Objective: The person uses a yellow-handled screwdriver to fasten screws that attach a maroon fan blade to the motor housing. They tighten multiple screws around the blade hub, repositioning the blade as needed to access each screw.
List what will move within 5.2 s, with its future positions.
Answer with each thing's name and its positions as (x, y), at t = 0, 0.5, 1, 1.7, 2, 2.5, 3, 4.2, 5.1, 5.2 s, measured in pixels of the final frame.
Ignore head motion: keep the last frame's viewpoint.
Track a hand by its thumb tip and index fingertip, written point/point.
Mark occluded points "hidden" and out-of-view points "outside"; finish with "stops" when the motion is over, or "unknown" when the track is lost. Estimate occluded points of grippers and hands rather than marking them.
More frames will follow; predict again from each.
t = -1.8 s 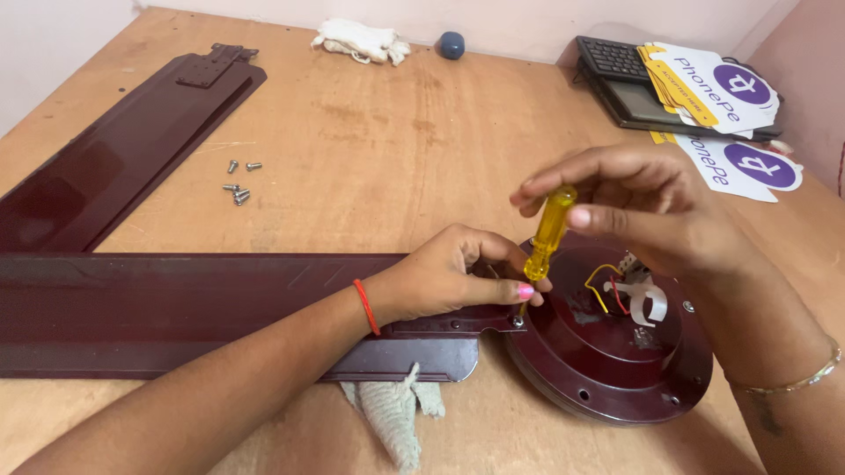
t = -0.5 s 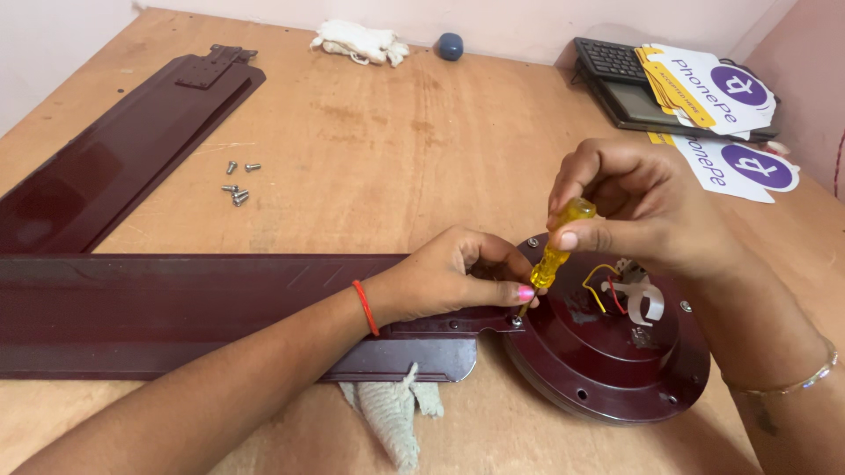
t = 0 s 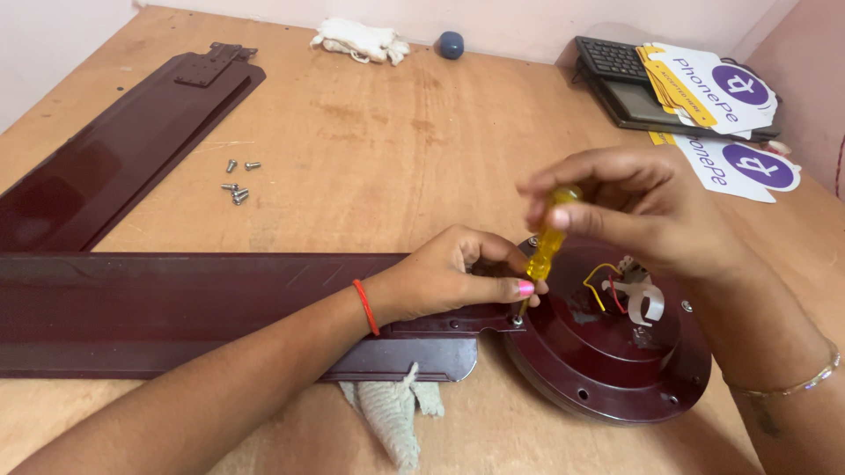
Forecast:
right hand: (555, 217)/(532, 189) (556, 221)/(532, 195) (561, 227)/(540, 194) (566, 218)/(545, 193) (566, 220)/(541, 192) (556, 226)/(533, 201) (555, 232)/(535, 195) (568, 217)/(540, 185) (568, 210)/(544, 191) (575, 204)/(544, 186)

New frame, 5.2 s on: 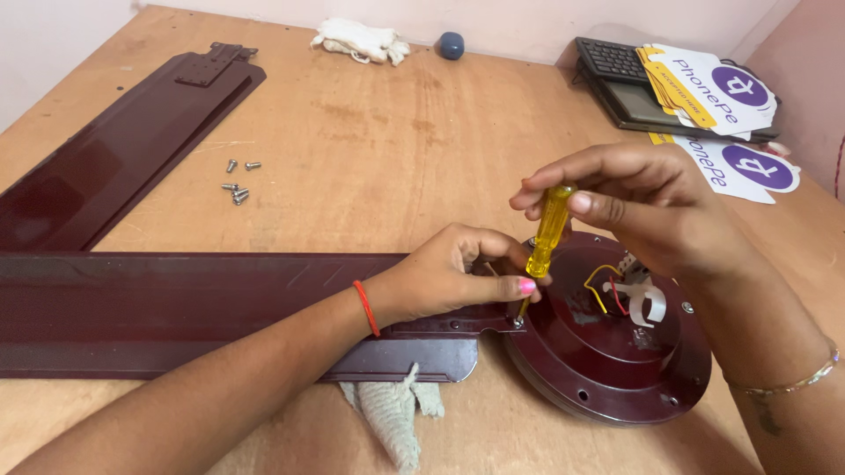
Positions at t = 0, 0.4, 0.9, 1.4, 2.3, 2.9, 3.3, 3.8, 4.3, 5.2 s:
left hand: (524, 288)/(541, 284) (530, 291)/(528, 290) (530, 287)/(540, 289) (534, 297)/(531, 289) (528, 287)/(544, 290) (534, 296)/(524, 293) (535, 303)/(527, 296) (529, 291)/(542, 290) (531, 291)/(529, 291) (527, 294)/(533, 293)
right hand: (577, 204)/(546, 185) (558, 220)/(530, 194) (566, 207)/(531, 181) (557, 225)/(528, 197) (569, 217)/(536, 180) (555, 233)/(532, 201) (564, 241)/(536, 203) (574, 211)/(540, 193) (567, 216)/(533, 188) (576, 216)/(539, 181)

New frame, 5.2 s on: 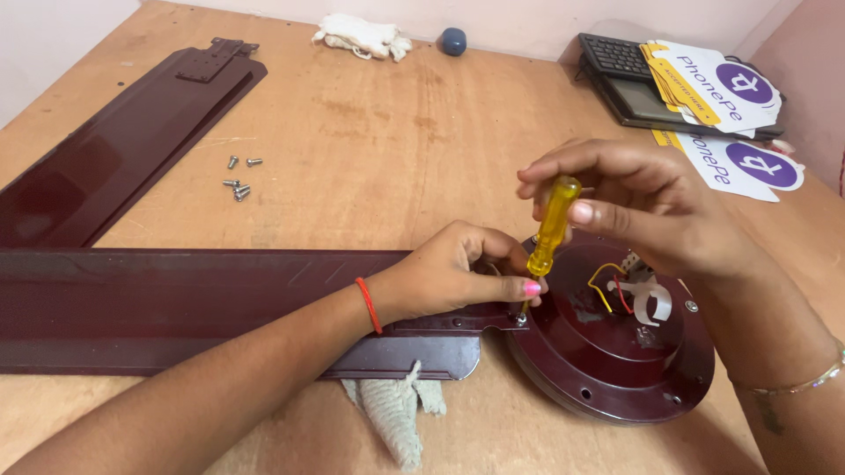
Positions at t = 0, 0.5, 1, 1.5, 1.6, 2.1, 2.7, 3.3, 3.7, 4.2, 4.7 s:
yellow-handled screwdriver: (545, 245) (546, 247) (544, 248) (541, 248) (541, 247) (539, 247) (543, 248) (567, 233) stops
left hand: (529, 292)/(535, 291) (531, 291)/(543, 291) (528, 294)/(542, 289) (531, 296)/(523, 292) (523, 288)/(539, 279) (534, 302)/(524, 292) (531, 302)/(536, 289) (507, 322)/(543, 288) (513, 328)/(527, 321) (524, 300)/(536, 298) (367, 133)/(371, 129)
right hand: (579, 214)/(542, 179) (578, 204)/(539, 184) (575, 207)/(538, 184) (571, 216)/(533, 186) (571, 211)/(530, 179) (571, 212)/(538, 183) (570, 215)/(540, 188) (564, 187)/(533, 152) (566, 184)/(532, 165) (565, 190)/(534, 179) (563, 194)/(534, 186)

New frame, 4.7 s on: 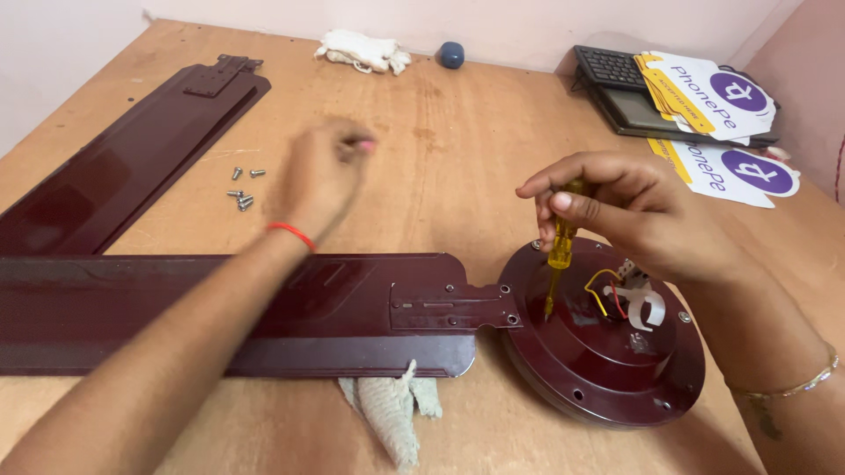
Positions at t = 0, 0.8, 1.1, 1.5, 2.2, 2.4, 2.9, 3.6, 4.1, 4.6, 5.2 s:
yellow-handled screwdriver: (561, 247) (562, 252) (562, 249) (560, 246) (554, 243) (553, 245) (553, 247) (551, 240) (556, 200) (589, 192) (575, 253)
maroon fan blade: (244, 314) (244, 314) (244, 314) (208, 303) (89, 156) (75, 121) (115, 142) (103, 161) stops
round maroon motor housing: (602, 332) (602, 332) (602, 332) (602, 332) (602, 332) (602, 332) (602, 332) (609, 333) (589, 319) stops
grey cloth rag: (389, 409) (389, 409) (389, 409) (389, 409) (389, 409) (389, 409) (389, 409) (389, 409) (389, 409) (352, 329) (329, 328)
left hand: (368, 146)/(373, 142) (407, 245)/(390, 235) (435, 357)/(435, 267) (156, 357)/(161, 278) (32, 209)/(40, 171) (51, 165)/(51, 128) (123, 183)/(127, 160) (530, 378)/(528, 285) (550, 450)/(585, 415) (518, 376)/(512, 269) (513, 320)/(465, 236)
right hand: (557, 203)/(529, 197) (557, 207)/(530, 206) (559, 206)/(532, 203) (558, 204)/(530, 198) (550, 202)/(523, 198) (551, 202)/(524, 199) (551, 207)/(525, 174) (545, 194)/(517, 164) (559, 159)/(564, 116) (592, 147)/(590, 129) (568, 180)/(548, 189)

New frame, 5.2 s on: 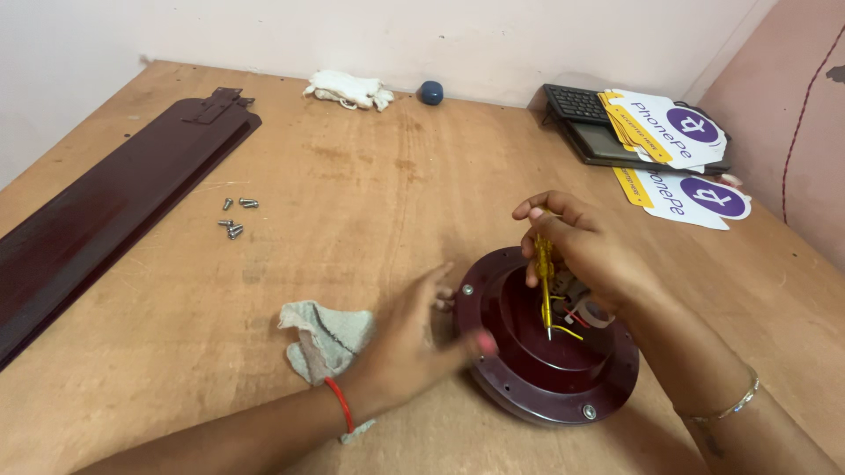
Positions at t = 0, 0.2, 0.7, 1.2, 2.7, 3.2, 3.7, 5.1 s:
yellow-handled screwdriver: (544, 277) (530, 273) (495, 295) (541, 202) (491, 323) (485, 312) (472, 306) (468, 310)
round maroon motor housing: (545, 335) (534, 332) (501, 334) (484, 326) (476, 330) (472, 332) (469, 333) (478, 328)
left hand: (486, 341)/(442, 263) (458, 305)/(447, 269) (416, 276)/(415, 243) (422, 289)/(413, 253) (430, 306)/(452, 261) (440, 305)/(448, 254) (457, 342)/(449, 292) (466, 346)/(440, 311)
right hand: (534, 211)/(517, 219) (513, 214)/(500, 220) (444, 251)/(423, 264) (551, 132)/(516, 121) (515, 292)/(511, 259) (480, 314)/(521, 232) (462, 322)/(484, 239) (467, 324)/(477, 231)

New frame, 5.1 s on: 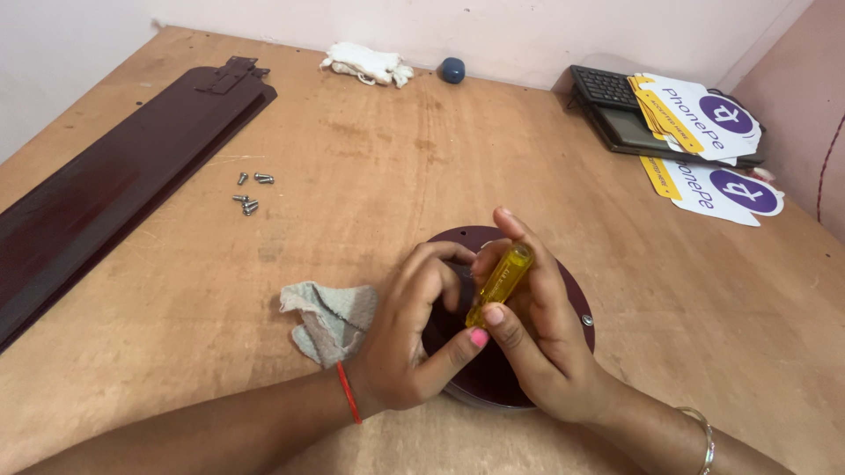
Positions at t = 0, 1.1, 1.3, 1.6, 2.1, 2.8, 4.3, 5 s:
left hand: (485, 335)/(459, 298) (485, 337)/(480, 322) (483, 336)/(488, 324) (482, 334)/(490, 325) (492, 343)/(463, 332) (480, 331)/(475, 326) (480, 341)/(492, 328) (481, 358)/(475, 336)
right hand: (487, 312)/(504, 217) (502, 293)/(522, 212) (505, 286)/(526, 208) (517, 289)/(529, 211) (508, 289)/(520, 211) (517, 296)/(541, 216) (508, 294)/(519, 236) (495, 292)/(481, 255)

